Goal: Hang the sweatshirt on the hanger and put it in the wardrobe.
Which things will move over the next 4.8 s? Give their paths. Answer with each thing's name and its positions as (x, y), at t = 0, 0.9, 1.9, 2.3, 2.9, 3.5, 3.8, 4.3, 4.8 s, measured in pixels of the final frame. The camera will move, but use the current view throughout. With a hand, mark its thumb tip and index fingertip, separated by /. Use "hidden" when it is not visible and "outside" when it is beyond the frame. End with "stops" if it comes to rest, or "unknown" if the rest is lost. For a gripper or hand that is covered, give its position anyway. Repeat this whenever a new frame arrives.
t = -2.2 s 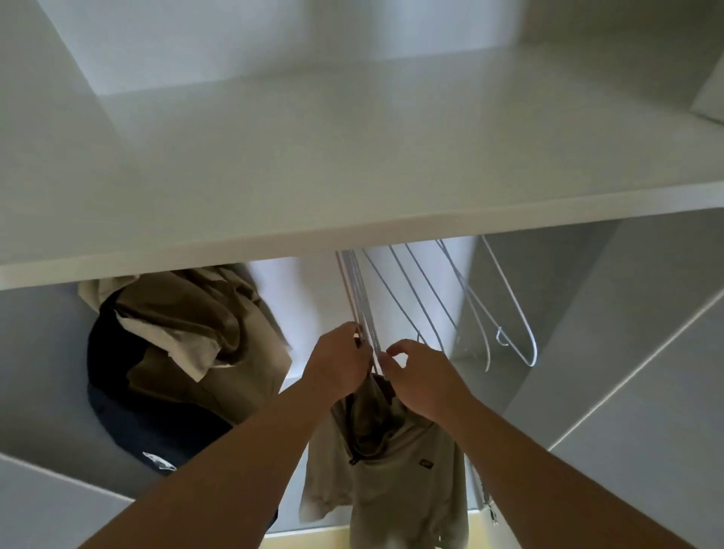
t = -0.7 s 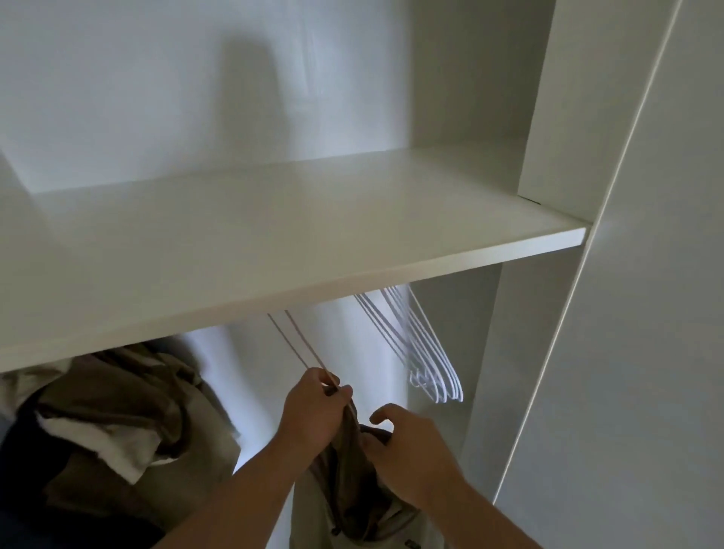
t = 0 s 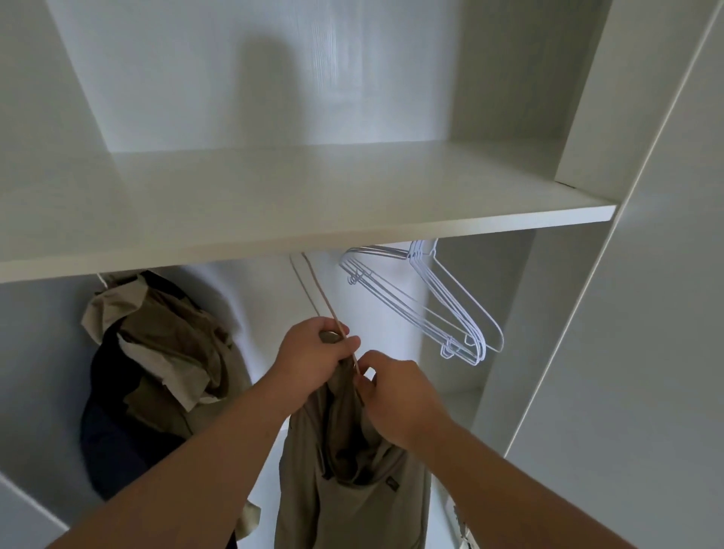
khaki zip sweatshirt: (356, 481) outside outside outside outside outside outside outside outside
peach wire hanger: (328, 311) (357, 420) (321, 505) (343, 498) (371, 434) (348, 536) (429, 496) (363, 503) (351, 536)
left hand: (358, 336)/(350, 334) (341, 396)/(365, 404) (351, 491)/(350, 483) (350, 493)/(350, 454) outside/(368, 493) outside outside outside outside
right hand: (356, 369)/(356, 366) (449, 509)/(468, 506) outside outside outside outside outside outside outside

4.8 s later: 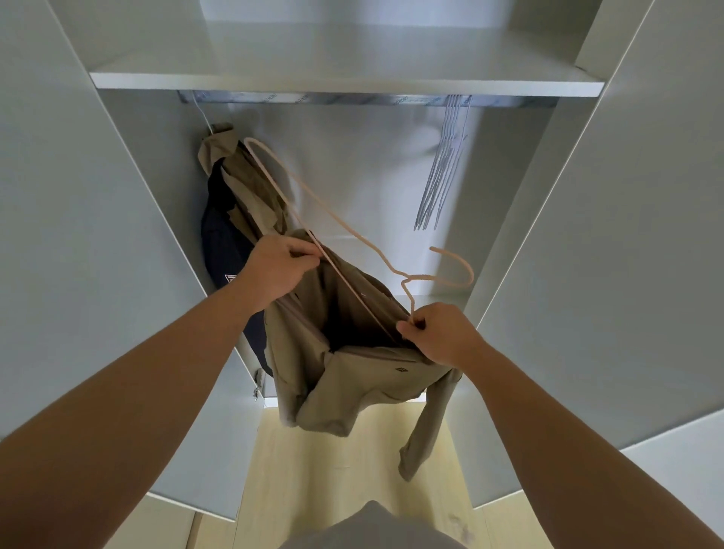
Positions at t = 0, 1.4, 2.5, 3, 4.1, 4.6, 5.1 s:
khaki zip sweatshirt: (351, 362) (348, 348) (386, 369) (372, 355) (357, 354) (361, 349) (366, 358)
peach wire hanger: (368, 272) (386, 303) (392, 288) (397, 272) (378, 253) (392, 262) (397, 267)
left hand: (320, 253)/(326, 255) (253, 291)/(277, 232) (346, 285)/(339, 284) (369, 262)/(356, 269) (328, 240)/(322, 238) (348, 247)/(345, 246) (348, 255)/(350, 247)
right hand: (398, 321)/(411, 341) (419, 275)/(429, 305) (376, 254)/(404, 286) (401, 237)/(418, 273) (425, 264)/(420, 232) (397, 253)/(405, 249) (380, 240)/(397, 267)

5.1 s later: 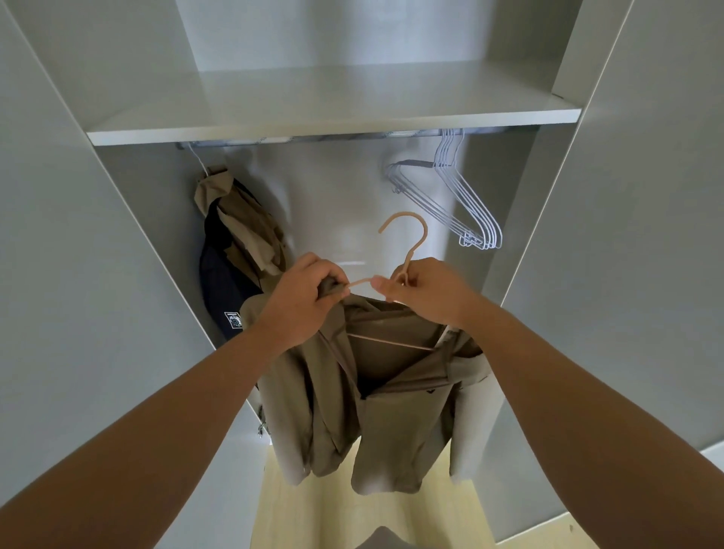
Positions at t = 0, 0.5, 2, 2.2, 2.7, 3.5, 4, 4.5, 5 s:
khaki zip sweatshirt: (368, 396) (381, 383) (378, 373) (371, 367) (360, 367) (354, 389) (356, 385) (360, 375) (360, 379)
peach wire hanger: (394, 300) (391, 287) (399, 258) (395, 258) (385, 261) (366, 283) (375, 281) (386, 269) (381, 268)
left hand: (344, 291)/(346, 284) (290, 261)/(299, 240) (359, 261)/(352, 275) (355, 255)/(345, 269) (341, 257)/(334, 268) (309, 280)/(309, 287) (312, 282)/(316, 287) (332, 274)/(330, 278) (325, 272)/(324, 276)
right hand: (374, 276)/(394, 299) (387, 263)/(411, 290) (430, 290)/(420, 288) (438, 290)/(438, 307) (442, 267)/(456, 261) (457, 283)/(449, 278) (460, 290)/(449, 280) (430, 279)/(455, 270) (458, 290)/(456, 264)

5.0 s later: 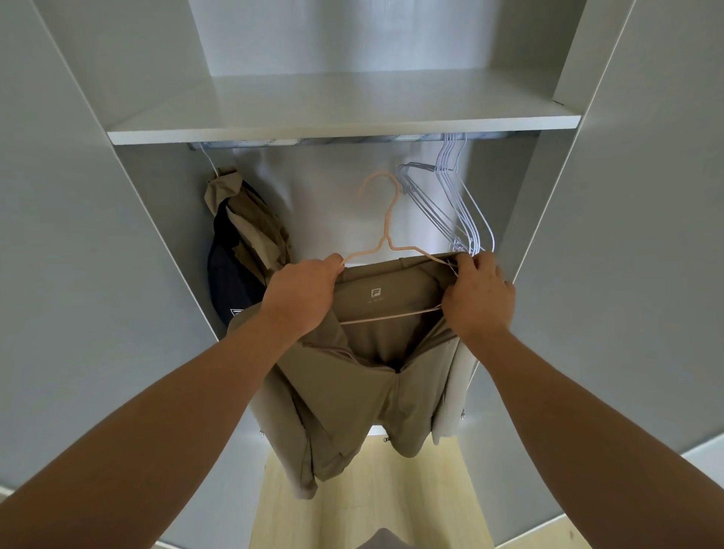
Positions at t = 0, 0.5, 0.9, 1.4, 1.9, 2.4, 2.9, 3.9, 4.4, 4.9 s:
khaki zip sweatshirt: (362, 374) (358, 382) (376, 387) (403, 378) (393, 358) (358, 298) (313, 275) (292, 288) (305, 263) (305, 263)
peach wire hanger: (385, 266) (380, 270) (390, 285) (407, 282) (399, 259) (337, 198) (284, 174) (261, 190) (258, 176) hidden
left hand: (330, 268)/(329, 273) (333, 262)/(331, 269) (350, 278)/(343, 298) (364, 269)/(360, 285) (365, 252)/(361, 266) (336, 181)/(339, 198) (278, 152)/(288, 165) (264, 168)/(257, 166) (353, 199)/(356, 194) (497, 346)/(501, 348)
right hand: (459, 289)/(457, 264) (447, 280)/(447, 270) (422, 283)/(426, 297) (445, 300)/(429, 299) (432, 266)/(427, 270) (353, 215)/(354, 218) (289, 205)/(289, 202) (266, 210)/(270, 213) (368, 224)/(361, 231) (532, 396)/(523, 386)

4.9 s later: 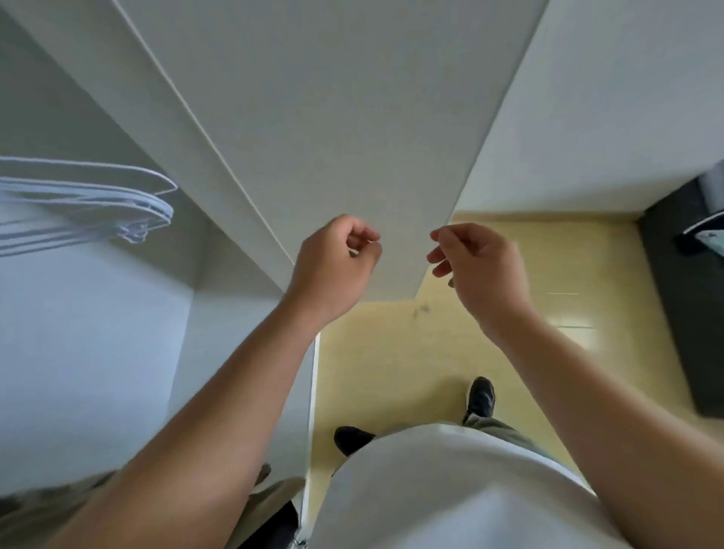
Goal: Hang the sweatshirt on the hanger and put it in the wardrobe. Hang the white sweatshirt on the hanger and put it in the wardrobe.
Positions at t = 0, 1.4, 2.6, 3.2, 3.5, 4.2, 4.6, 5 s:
left hand: (374, 244)/(376, 240) outside outside outside outside outside outside unknown
right hand: (446, 233)/(432, 236) outside outside outside outside outside outside outside

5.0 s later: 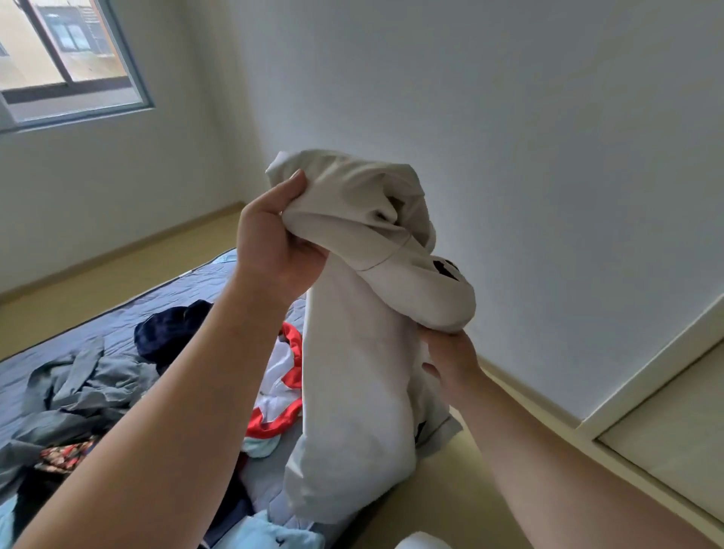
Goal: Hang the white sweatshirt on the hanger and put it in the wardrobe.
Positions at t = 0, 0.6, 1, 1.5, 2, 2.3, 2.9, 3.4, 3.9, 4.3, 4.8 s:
white sweatshirt: (368, 328) (409, 329) (420, 346) (425, 348) (480, 345) (539, 354) outside outside outside hidden hidden
left hand: (312, 180)/(339, 170) (318, 218)/(319, 221) (398, 268)/(384, 263) (497, 368)/(475, 340) (466, 328)/(460, 322) (495, 276)/(511, 282) outside outside unknown
right hand: (413, 322)/(422, 322) (499, 231)/(495, 242) (493, 234)/(497, 245) (507, 244)/(507, 236) (610, 213)/(617, 210) outside outside outside unknown

